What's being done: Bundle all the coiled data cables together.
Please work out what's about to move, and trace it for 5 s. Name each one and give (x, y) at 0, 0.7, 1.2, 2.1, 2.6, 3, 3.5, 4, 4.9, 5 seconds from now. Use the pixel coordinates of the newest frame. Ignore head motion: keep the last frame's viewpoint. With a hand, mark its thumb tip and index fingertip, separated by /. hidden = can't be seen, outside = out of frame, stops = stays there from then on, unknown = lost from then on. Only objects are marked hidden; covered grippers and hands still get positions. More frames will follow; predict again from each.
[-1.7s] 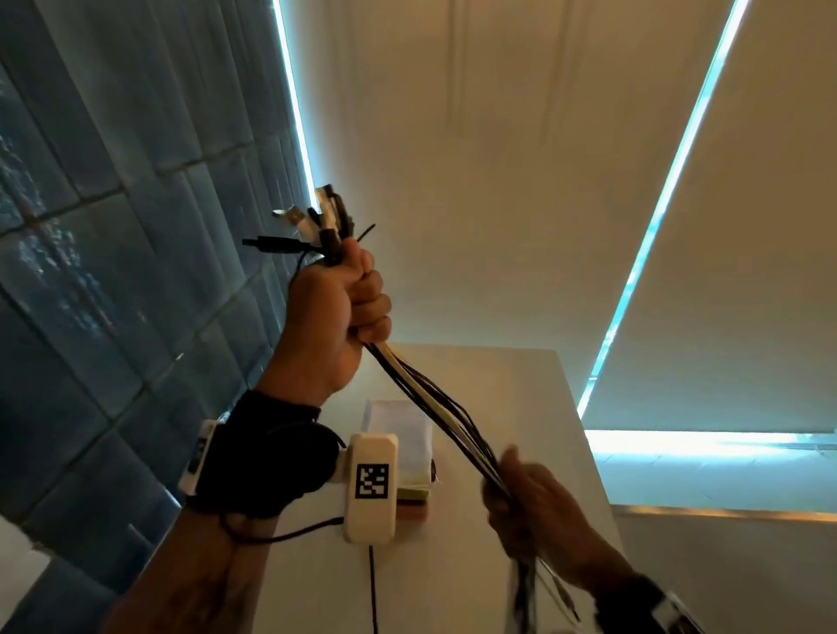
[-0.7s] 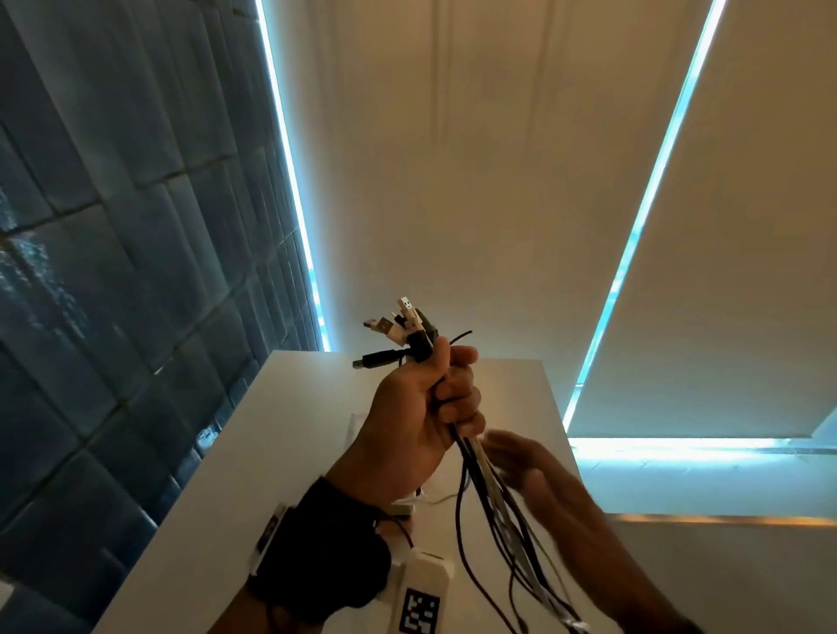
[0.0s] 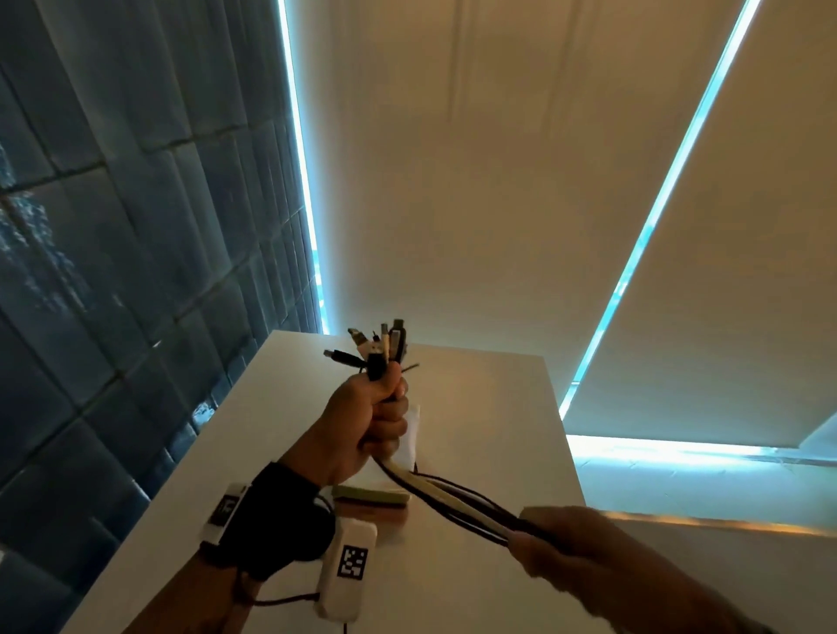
bundle of black and white data cables: (390, 451) (429, 480) (404, 460) (392, 423) (351, 400) (380, 384) (345, 409) (402, 479) (343, 437) (352, 442)
left hand: (396, 362)/(395, 392) (476, 478)/(470, 508) (447, 426)/(394, 470) (417, 365)/(441, 382) (344, 318)/(344, 372) (405, 325)/(394, 372) (366, 355)/(351, 398) (444, 525)/(458, 488) (379, 408)/(356, 441) (390, 412)/(363, 442)
right hand: (506, 534)/(538, 568) (456, 409)/(468, 419) (478, 429)/(483, 436) (403, 447)/(397, 402) (461, 530)/(453, 562) (401, 451)/(390, 483) (412, 486)/(429, 519) (430, 497)/(412, 491) (524, 408)/(495, 461) (517, 397)/(475, 430)

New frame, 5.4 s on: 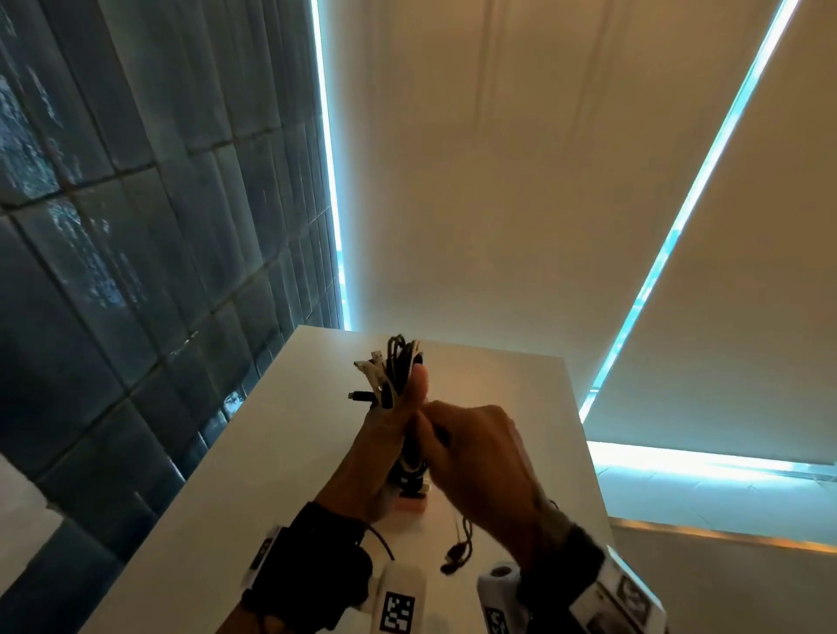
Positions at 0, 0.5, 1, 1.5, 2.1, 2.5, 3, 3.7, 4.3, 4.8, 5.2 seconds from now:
bundle of black and white data cables: (403, 412) (349, 397) (389, 397) (359, 389) (402, 424) (411, 437) (378, 424) (389, 422) (364, 405) (380, 419) (365, 425)
left hand: (429, 382)/(446, 411) (347, 345)/(356, 371) (401, 350)/(411, 371) (369, 334)/(371, 358) (442, 440)/(455, 413) (447, 453)/(462, 421) (421, 405)/(407, 422) (417, 390)/(418, 411) (389, 370)/(376, 382) (422, 409)/(404, 402) (403, 413)/(391, 404)
right hand: (406, 417)/(408, 434) (427, 516)/(410, 510) (404, 467)/(398, 473) (437, 513)/(459, 556) (511, 384)/(538, 411) (451, 338)/(469, 378) (471, 359)/(462, 399) (465, 412)/(455, 375) (406, 495)/(418, 469) (457, 412)/(386, 492) (415, 485)/(434, 529)

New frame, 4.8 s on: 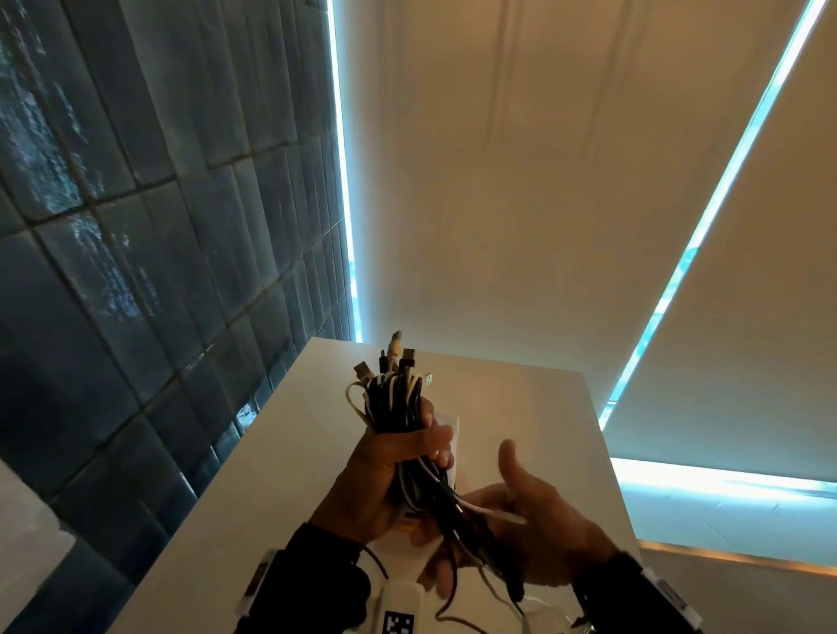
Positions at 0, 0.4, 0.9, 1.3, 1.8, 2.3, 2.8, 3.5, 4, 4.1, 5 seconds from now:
bundle of black and white data cables: (408, 444) (392, 450) (431, 492) (433, 518) (420, 503) (411, 470) (420, 457) (372, 434) (394, 452) (404, 468) (419, 489)
left hand: (454, 435)/(433, 426) (433, 438)/(419, 428) (473, 510)/(493, 481) (471, 545)/(483, 516) (468, 524)/(466, 501) (452, 438)/(444, 461) (428, 404)/(459, 424) (393, 407)/(384, 411) (435, 445)/(424, 435) (444, 471)/(439, 464) (452, 507)/(464, 487)
right hand: (490, 438)/(414, 524) (445, 517)/(466, 566) (459, 472)/(481, 496) (479, 474)/(480, 466) (493, 448)/(508, 471) (511, 391)/(506, 413) (429, 412)/(413, 411) (419, 476)/(410, 482) (446, 527)/(463, 564) (460, 522)/(473, 545) (482, 417)/(494, 416)

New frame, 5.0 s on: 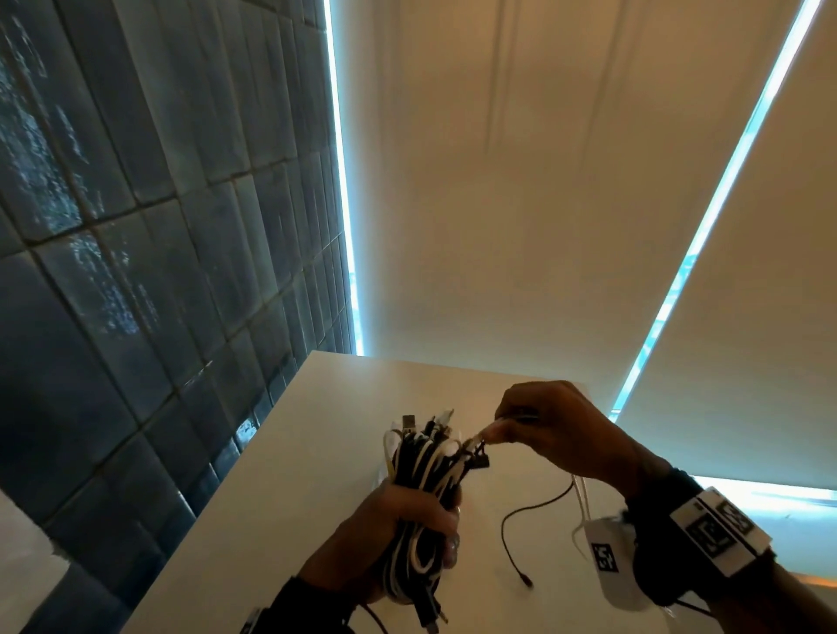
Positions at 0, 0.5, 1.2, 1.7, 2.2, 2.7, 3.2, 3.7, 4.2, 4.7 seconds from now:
bundle of black and white data cables: (421, 510) (387, 467) (411, 459) (360, 427) (377, 433) (414, 484) (428, 516) (425, 521) (404, 489) (367, 462)
left hand: (455, 530)/(467, 508) (425, 456)/(423, 442) (456, 427)/(454, 439) (388, 402)/(371, 405) (413, 412)/(401, 411) (449, 501)/(451, 467) (467, 534)/(469, 512) (463, 541)/(466, 511) (420, 469)/(449, 468) (397, 436)/(392, 444)
right hand: (485, 434)/(497, 432) (527, 435)/(513, 452) (430, 471)/(419, 470) (436, 511)/(416, 532) (437, 496)/(424, 535) (469, 513)/(476, 517) (482, 424)/(487, 413) (491, 397)/(516, 406) (408, 486)/(402, 474) (424, 506)/(409, 482)

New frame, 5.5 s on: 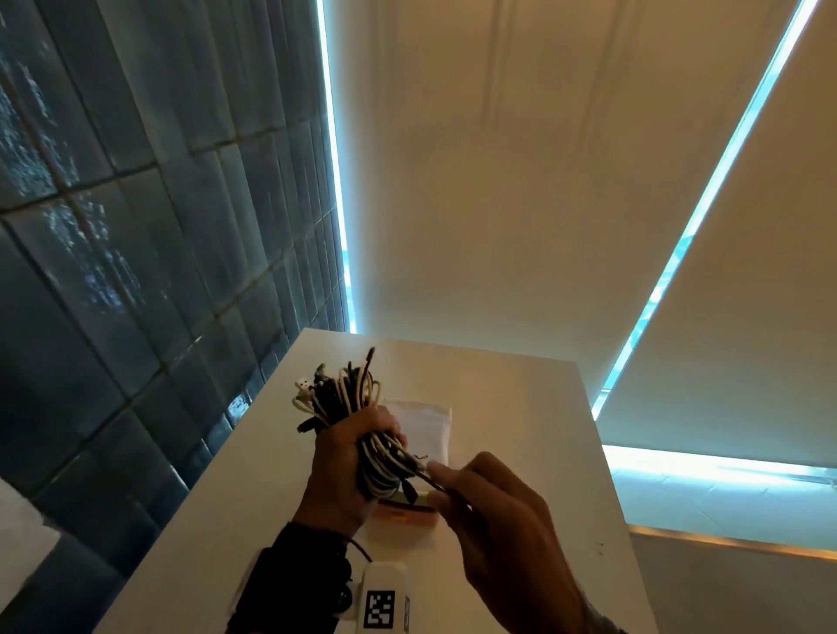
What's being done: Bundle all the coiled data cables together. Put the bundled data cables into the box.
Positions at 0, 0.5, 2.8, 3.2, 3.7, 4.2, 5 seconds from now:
bundle of black and white data cables: (364, 434) (372, 449) (437, 506) (343, 502) (306, 495) (321, 500) (381, 592)
small orange-brown box drawer: (403, 516) (403, 516) (403, 516) (403, 516) (381, 487) (388, 521) (374, 503)
left hand: (395, 419)/(387, 427) (406, 467)/(412, 435) (499, 628)/(466, 513) (375, 535)/(382, 496) (321, 528)/(320, 508) (327, 533)/(332, 514) (348, 587)/(383, 566)
right hand: (429, 503)/(420, 465) (459, 494)/(458, 499) (401, 501)/(410, 452) (420, 512)/(415, 517) (395, 528)/(394, 530) (384, 577)/(382, 583) (372, 512)/(347, 531)

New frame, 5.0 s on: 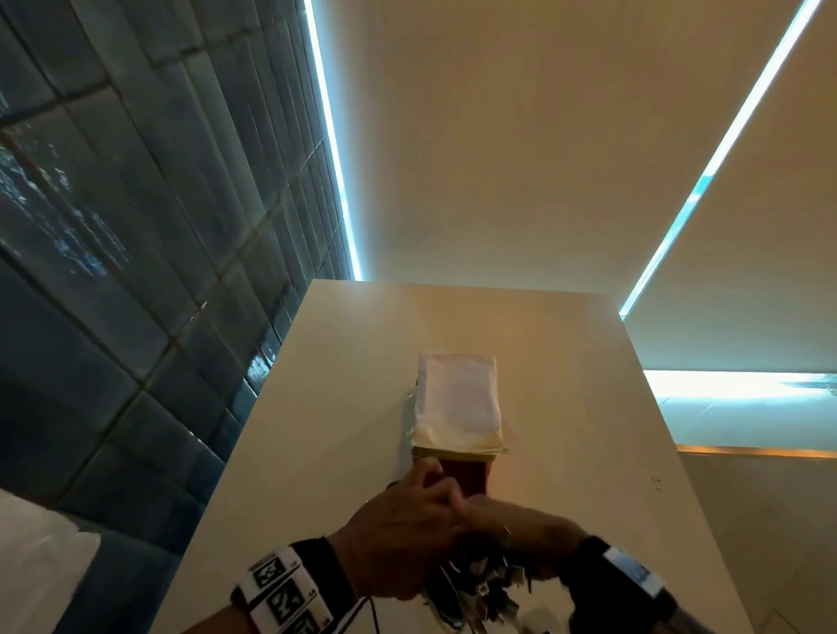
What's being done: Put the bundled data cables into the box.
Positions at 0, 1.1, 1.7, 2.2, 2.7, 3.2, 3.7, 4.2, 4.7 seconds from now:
bundle of black and white data cables: (468, 569) (447, 504) (444, 499) (449, 500) (452, 502) (454, 501) (451, 498) stops
left hand: (429, 564)/(465, 541) (419, 509)/(418, 499) (423, 506)/(415, 492) (415, 518)/(417, 518) (439, 517)/(431, 503) (420, 499)/(424, 512) (434, 519)/(428, 513) (441, 528)/(428, 523) (435, 519)/(419, 509)
right hand: (444, 485)/(419, 507) (437, 494)/(429, 494) (427, 464)/(438, 474) (481, 518)/(490, 520) (477, 516)/(485, 526) (501, 501)/(490, 510) (475, 518)/(485, 522) (468, 517)/(490, 533) (461, 514)/(478, 527)

